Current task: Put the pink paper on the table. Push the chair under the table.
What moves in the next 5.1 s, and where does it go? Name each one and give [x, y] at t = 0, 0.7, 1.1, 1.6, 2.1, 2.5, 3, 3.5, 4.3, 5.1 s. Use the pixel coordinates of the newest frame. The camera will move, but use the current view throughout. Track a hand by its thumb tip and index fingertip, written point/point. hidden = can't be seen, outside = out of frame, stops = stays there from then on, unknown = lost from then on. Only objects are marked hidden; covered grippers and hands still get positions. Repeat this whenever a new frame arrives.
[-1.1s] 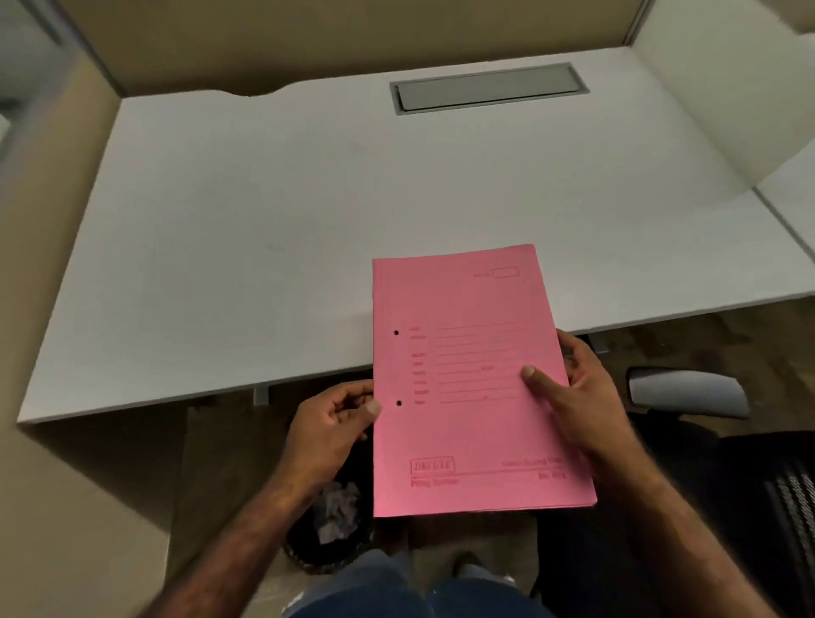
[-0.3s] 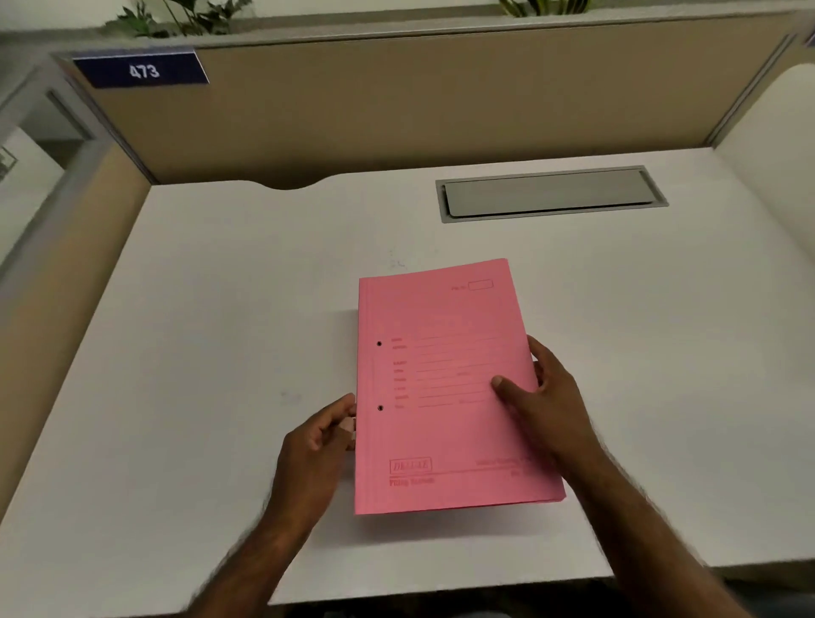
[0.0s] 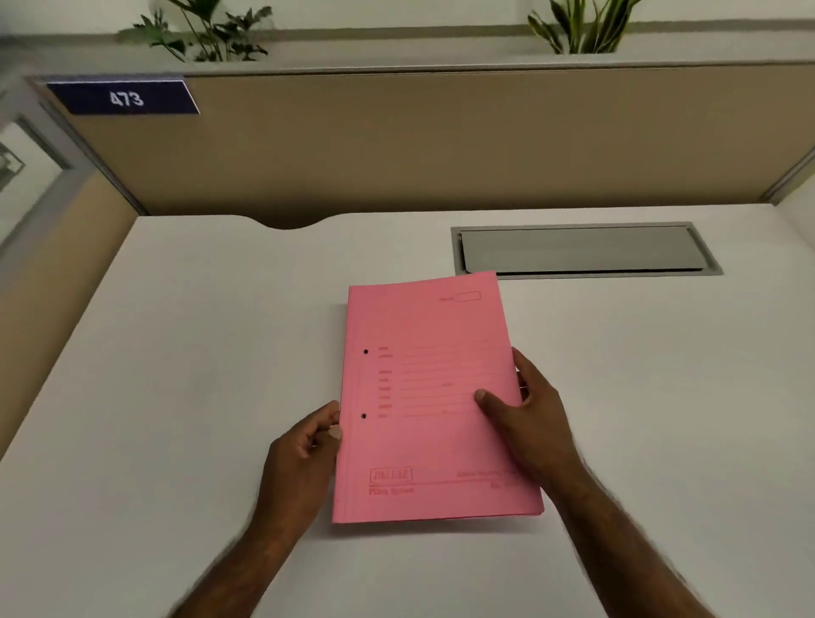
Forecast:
pink paper folder: [430, 398] [405, 286] [403, 280] [400, 298] stops
left hand: [336, 426]/[347, 406] [342, 298]/[342, 295] [349, 298]/[336, 288] [332, 354]/[318, 336] [304, 554]/[286, 505] outside outside outside unknown
right hand: [481, 390]/[497, 349] [441, 281]/[465, 264] [435, 282]/[471, 262] [443, 343]/[477, 308] [437, 543]/[486, 476] outside outside outside unknown

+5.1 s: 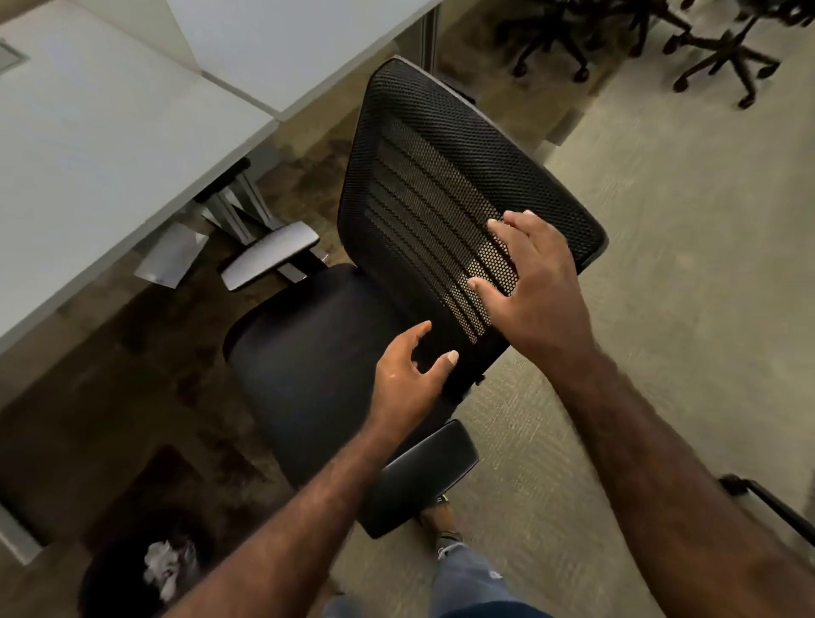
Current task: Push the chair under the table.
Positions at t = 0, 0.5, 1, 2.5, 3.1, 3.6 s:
black mesh-back office chair: [401, 287] [418, 278] [408, 283] [219, 410] [30, 477] outside
left hand: [452, 353]/[427, 320] [532, 335]/[466, 280] [509, 336]/[453, 294] [234, 522]/[219, 478] outside outside
right hand: [474, 280]/[498, 223] [508, 247]/[514, 182] [488, 225]/[492, 168] [216, 288]/[261, 280] [18, 331]/[121, 315] outside/[41, 298]

